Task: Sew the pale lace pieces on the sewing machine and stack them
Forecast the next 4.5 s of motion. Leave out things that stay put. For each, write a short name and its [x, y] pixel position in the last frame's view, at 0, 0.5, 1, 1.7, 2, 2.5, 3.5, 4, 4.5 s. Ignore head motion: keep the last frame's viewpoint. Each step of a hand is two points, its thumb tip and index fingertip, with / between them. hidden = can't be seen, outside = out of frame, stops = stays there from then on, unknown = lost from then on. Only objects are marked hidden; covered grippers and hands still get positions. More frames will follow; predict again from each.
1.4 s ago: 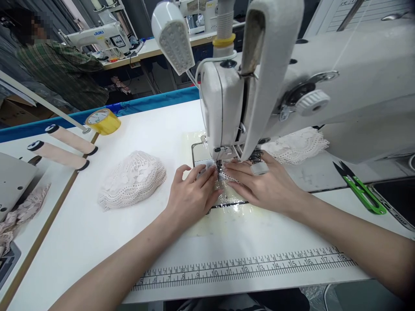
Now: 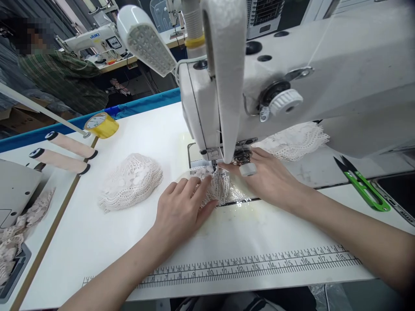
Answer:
pale lace piece: [214, 182] [223, 185] [218, 186] [198, 167] [195, 171] [192, 173] [194, 175] [212, 176] [201, 172]
left hand: [213, 197]/[210, 179] [218, 189]/[215, 171] [214, 185]/[210, 164] [212, 187]/[215, 175] [222, 198]/[219, 179] [224, 206]/[218, 181] [212, 196]/[217, 191] [216, 174]/[216, 170] [214, 195]/[223, 186]
right hand: [241, 168]/[234, 173] [238, 167]/[228, 171] [233, 169]/[232, 171] [236, 182]/[224, 183] [237, 179]/[223, 176] [240, 181]/[221, 175] [227, 181]/[220, 184] [222, 170]/[226, 171] [231, 186]/[225, 192]

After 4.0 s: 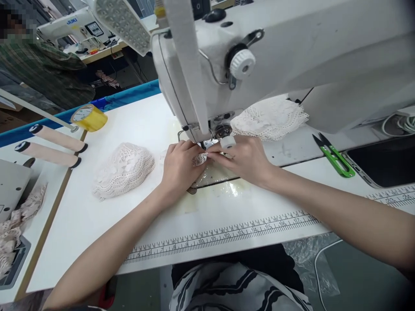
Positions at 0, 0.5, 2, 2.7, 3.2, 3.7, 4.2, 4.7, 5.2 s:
pale lace piece: [201, 157] [189, 153] [184, 150] [184, 149] [181, 146] [174, 146] [135, 217] [69, 230] [115, 169]
left hand: [205, 156]/[205, 153] [203, 175]/[211, 165] [203, 172]/[208, 163] [204, 174]/[207, 164] [202, 168]/[206, 159] [182, 161]/[189, 155] [152, 186]/[152, 198] [74, 208]/[84, 213] [113, 146]/[119, 145]
right hand: [209, 149]/[214, 153] [217, 164]/[213, 171] [212, 166]/[209, 165] [226, 156]/[210, 158] [225, 155]/[209, 155] [221, 153]/[210, 151] [167, 178]/[165, 204] [78, 207]/[110, 214] [131, 150]/[135, 143]

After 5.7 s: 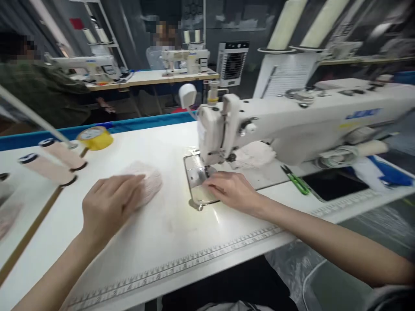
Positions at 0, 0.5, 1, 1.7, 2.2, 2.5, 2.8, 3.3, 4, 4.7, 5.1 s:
pale lace piece: [253, 155] [248, 154] [234, 210] [207, 220] [211, 211] [213, 211] [213, 211] [216, 214] [219, 205] [218, 197] [220, 197]
left hand: [142, 184]/[146, 176] [220, 199]/[224, 196] [223, 205]/[223, 196] [212, 198]/[212, 195] [206, 191]/[208, 191] [208, 193]/[211, 191] [207, 193]/[207, 196] [211, 198]/[213, 202] [215, 201]/[215, 190] [216, 191]/[215, 179] [217, 191]/[216, 179]
right hand: [214, 183]/[205, 184] [257, 158]/[252, 162] [244, 198]/[241, 204] [212, 198]/[210, 195] [217, 191]/[213, 189] [218, 193]/[215, 193] [219, 193]/[211, 191] [223, 200]/[217, 207] [222, 174]/[224, 176] [234, 183]/[218, 176] [235, 182]/[219, 176]

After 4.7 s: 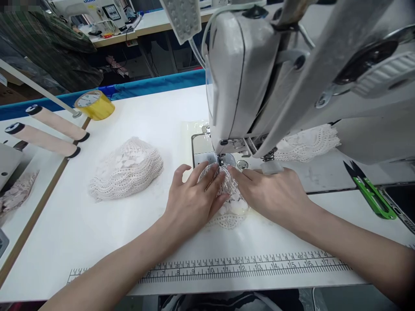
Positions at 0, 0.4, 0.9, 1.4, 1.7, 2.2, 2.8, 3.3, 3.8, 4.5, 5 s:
pale lace piece: [227, 197] [230, 197] [230, 193] [221, 190] [223, 183] [224, 175] [223, 184] [222, 177] [222, 169] [217, 163] [215, 162]
left hand: [226, 190]/[227, 173] [227, 191]/[227, 172] [225, 187]/[226, 170] [224, 221]/[213, 213] [212, 196]/[213, 199] [224, 179]/[204, 193] [218, 203]/[229, 192] [215, 192]/[228, 180] [214, 181]/[226, 171] [220, 191]/[226, 185] [222, 196]/[228, 180]
right hand: [254, 179]/[232, 166] [257, 179]/[233, 166] [257, 177]/[231, 162] [243, 207]/[243, 210] [243, 193]/[239, 194] [239, 170]/[234, 173] [245, 192]/[234, 199] [245, 181]/[233, 186] [240, 170]/[231, 173] [233, 177]/[231, 180] [234, 176]/[231, 178]

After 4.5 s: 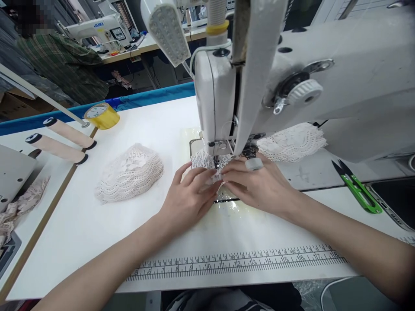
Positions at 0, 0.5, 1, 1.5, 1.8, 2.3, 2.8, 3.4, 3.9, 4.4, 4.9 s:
pale lace piece: [213, 164] [210, 164] [209, 157] [207, 155] [206, 155] [205, 153] [205, 151] [204, 154] [203, 155] [209, 166] [223, 190]
left hand: [216, 190]/[221, 185] [218, 194]/[222, 180] [217, 188]/[221, 176] [217, 190]/[220, 179] [217, 188]/[218, 176] [217, 184]/[217, 172] [216, 185]/[217, 172] [217, 184]/[218, 171] [217, 184]/[222, 172] [207, 176]/[206, 168] [215, 187]/[221, 175]
right hand: [227, 177]/[226, 180] [228, 176]/[226, 179] [226, 173]/[222, 170] [232, 176]/[223, 175] [231, 175]/[222, 170] [233, 173]/[222, 166] [235, 172]/[223, 165] [235, 172]/[227, 172] [236, 173]/[225, 170] [240, 172]/[231, 178] [236, 175]/[228, 177]

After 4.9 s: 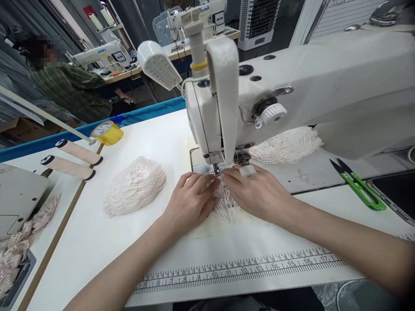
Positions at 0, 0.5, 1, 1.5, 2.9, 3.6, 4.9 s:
pale lace piece: [224, 197] [228, 197] [226, 193] [220, 186] [218, 183] [211, 171] [202, 160]
left hand: [216, 195]/[221, 182] [221, 198]/[223, 183] [220, 195]/[221, 181] [212, 196]/[216, 196] [215, 198]/[223, 188] [216, 197]/[222, 185] [216, 189]/[214, 170]
right hand: [235, 181]/[229, 183] [239, 179]/[230, 179] [239, 177]/[229, 176] [221, 205]/[227, 190] [232, 184]/[225, 187] [231, 183]/[223, 185] [234, 175]/[224, 172]

